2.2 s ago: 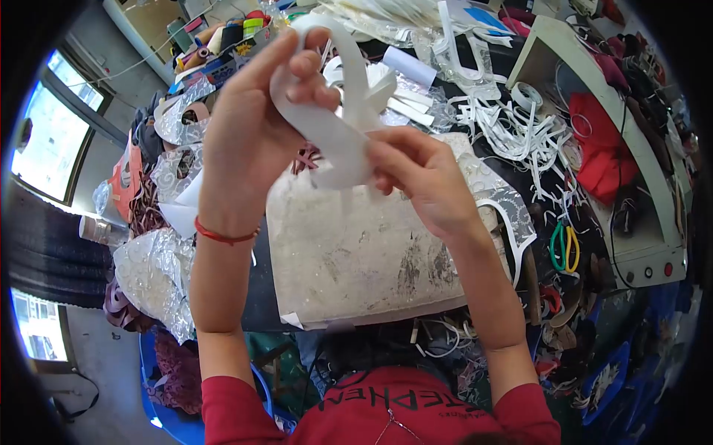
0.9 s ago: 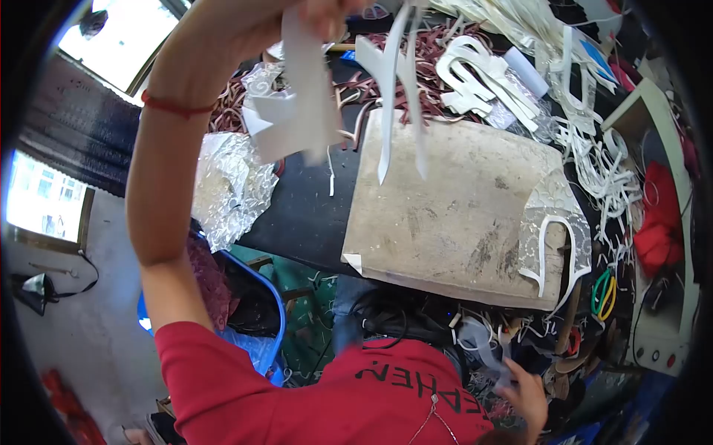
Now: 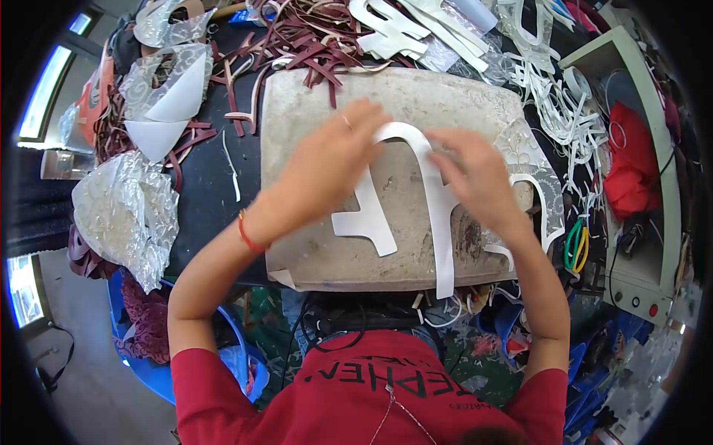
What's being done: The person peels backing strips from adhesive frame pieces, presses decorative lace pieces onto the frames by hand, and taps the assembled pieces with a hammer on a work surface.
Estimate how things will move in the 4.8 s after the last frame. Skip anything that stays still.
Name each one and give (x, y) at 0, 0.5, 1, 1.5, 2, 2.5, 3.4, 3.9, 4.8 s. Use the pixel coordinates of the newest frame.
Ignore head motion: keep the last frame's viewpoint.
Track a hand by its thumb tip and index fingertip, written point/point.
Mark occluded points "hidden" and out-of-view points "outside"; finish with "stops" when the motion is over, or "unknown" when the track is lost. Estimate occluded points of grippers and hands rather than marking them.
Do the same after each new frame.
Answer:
beaded lace piece with white trim: (524, 161) (528, 159) (391, 91) (369, 108) (363, 116) (374, 111) (390, 113) (390, 113) (388, 121)
left hand: (377, 154)/(386, 116) (365, 183)/(378, 129) (332, 164)/(304, 105) (330, 164)/(330, 147) (329, 164)/(334, 148) (339, 166)/(390, 132) (375, 166)/(420, 142) (379, 170)/(441, 168) (376, 166)/(442, 169)
right hand: (432, 160)/(433, 133) (556, 188)/(556, 179) (480, 105)/(468, 106) (414, 127)/(423, 119) (409, 127)/(418, 118) (411, 132)/(430, 108) (458, 174)/(475, 151) (481, 181)/(486, 171) (448, 262)/(460, 234)

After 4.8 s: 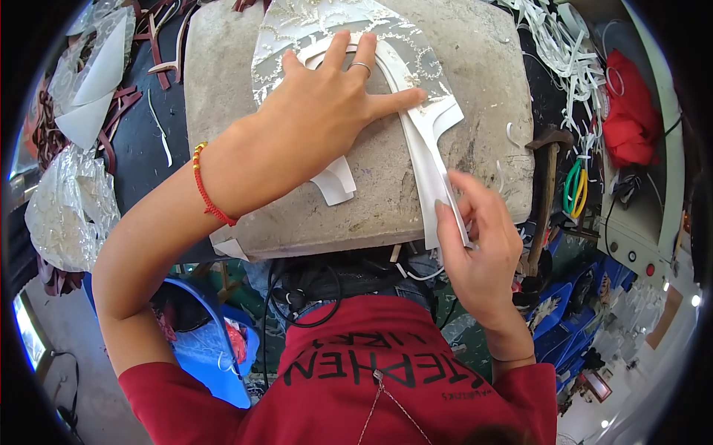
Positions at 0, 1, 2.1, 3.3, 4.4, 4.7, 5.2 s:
hammer: (549, 172) (549, 172) (549, 172) (551, 160) (386, 130) (424, 135) (623, 196)
left hand: (329, 89)/(422, 88) (270, 99)/(304, 54) (269, 163)/(251, 125) (286, 202)/(295, 169) (294, 200)/(285, 173) (274, 209)/(273, 185) (273, 79)/(254, 35)
right hand: (438, 211)/(453, 173) (431, 223)/(429, 193) (314, 186)/(309, 164) (546, 178)/(555, 172) (368, 197)/(393, 179) (405, 203)/(420, 197) (556, 234)/(532, 204)

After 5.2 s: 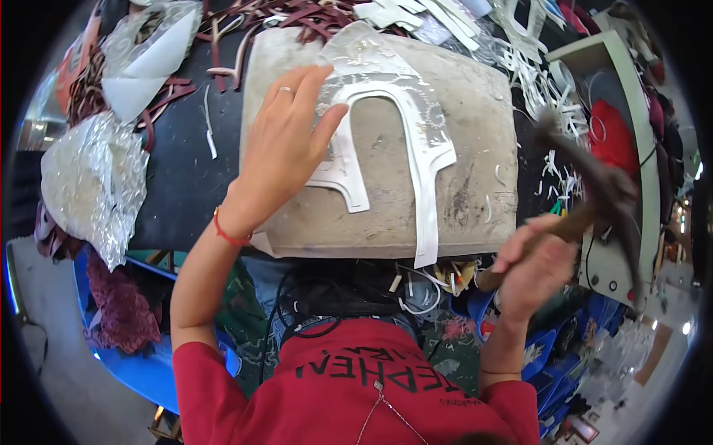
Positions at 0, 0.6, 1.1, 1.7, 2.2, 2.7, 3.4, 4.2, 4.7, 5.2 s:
beaded lace piece with white trim: (373, 72) (373, 72) (380, 71) (535, 12) (530, 20) stops
hammer: (585, 206) (484, 102) (490, 116) (527, 178) stops
thin white U-shaped frame strip: hidden hidden hidden hidden hidden hidden (435, 162) (381, 209) (372, 222) (374, 226)
left hand: (337, 105)/(330, 69) (345, 99)/(333, 62) (336, 88)/(333, 61) (371, 122)/(377, 75) (410, 171)/(419, 124) (385, 91)/(392, 73) (309, 29)/(311, 18) (314, 150)/(311, 142) (315, 152)/(314, 147) (307, 165)/(304, 163)
right hand: (530, 226)/(512, 212) (473, 138)/(484, 145) (485, 141)/(496, 147) (619, 20)/outside (571, 55)/(573, 61) (571, 81)/(566, 81) (454, 182)/(457, 157) (343, 145)/(337, 125) (336, 145)/(332, 134) (336, 138)/(337, 129)

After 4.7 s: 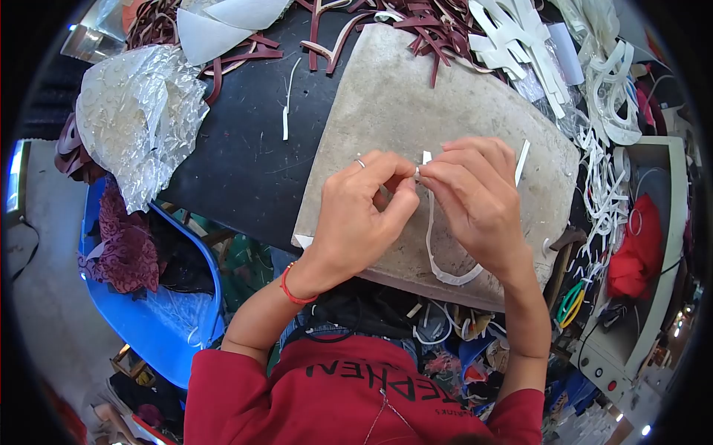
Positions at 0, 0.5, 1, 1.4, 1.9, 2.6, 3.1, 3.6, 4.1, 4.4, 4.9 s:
thin white U-shaped frame strip: (451, 278) (449, 282) (412, 267) (433, 279) (469, 249) (483, 254) (473, 249) (459, 243) (424, 223) (485, 247) (499, 221)
short backing strip: hidden (416, 178) (542, 274) hidden hidden hidden hidden hidden hidden hidden hidden
short backing strip: hidden hidden hidden hidden hidden (522, 201) (537, 262) hidden hidden hidden hidden
left hand: (409, 182)/(408, 176) (394, 191)/(391, 187) (307, 220)/(329, 178) (325, 221)/(338, 179) (309, 153)/(347, 130) (509, 201)/(498, 200) (505, 172)/(499, 178) (386, 155)/(380, 130) (398, 146)/(401, 131) (392, 162)/(398, 140) (398, 180)/(395, 177)
right hand: (432, 183)/(435, 172) (433, 175)/(438, 167) (551, 267)/(556, 250) (505, 226)/(511, 228) (533, 206)/(534, 198) (529, 209)/(534, 202) (542, 262)/(542, 258) (477, 248)/(479, 230) (419, 161)/(424, 147) (410, 172)/(417, 157) (417, 193)/(419, 186)

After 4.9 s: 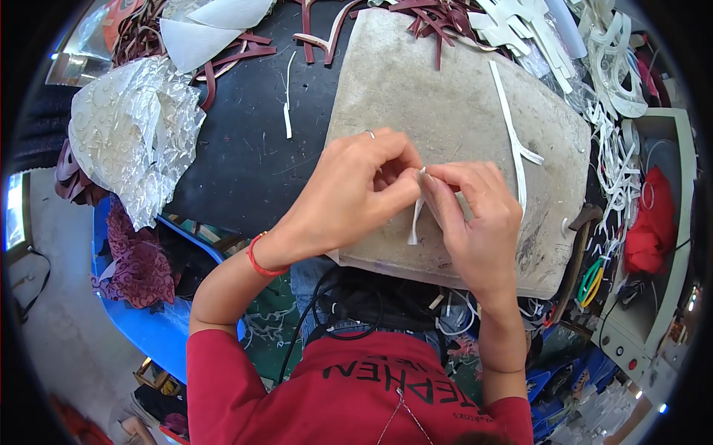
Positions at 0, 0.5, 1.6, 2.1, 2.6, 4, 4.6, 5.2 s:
thin white U-shaped frame strip: (519, 206) (503, 225) (493, 223) (509, 244) (484, 252) stops
long backing strip: (423, 172) (523, 236) (553, 52) (664, 156) hidden hidden hidden hidden
stack of shiny lace pieces: (136, 133) (136, 133) (136, 133) (136, 133) (148, 124) (126, 30) (212, 54) (212, 54)
left hand: (413, 170)/(409, 167) (371, 136)/(378, 130) (468, 248)/(489, 234) (483, 277)/(517, 252) (105, 135)/(79, 149) (96, 120)/(79, 67) unknown
right hand: (434, 183)/(435, 175) (570, 254)/(566, 240) (572, 11)/(573, 15) (681, 195)/(678, 175) (573, 313)/(573, 294) (331, 19)/(340, 5) (523, 117)/(520, 96) (543, 172)/(538, 150)

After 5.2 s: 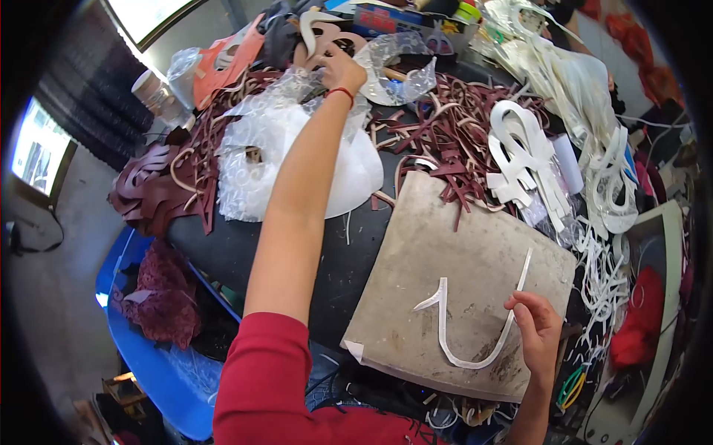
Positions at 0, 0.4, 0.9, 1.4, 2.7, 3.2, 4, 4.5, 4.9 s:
floral lace piece with white toe: (390, 69) (373, 47) (584, 253) (479, 398) (475, 370) (471, 375) (466, 377) stops
left hand: (357, 70)/(324, 47) (335, 62)/(331, 57) (554, 308)/(577, 309) (408, 332)/(425, 317) (410, 309)/(419, 302) (417, 326)/(441, 307) (410, 343)/(439, 320) (398, 371)/(440, 343) (418, 415)/(444, 385)
right hand: (516, 310)/(515, 294) (496, 322)/(497, 306) (626, 256)/(603, 199) (497, 393)/(503, 374) (502, 376)/(517, 358) (482, 386)/(493, 371) (480, 386)/(492, 372) (478, 383)/(489, 368) (476, 380)/(487, 370)

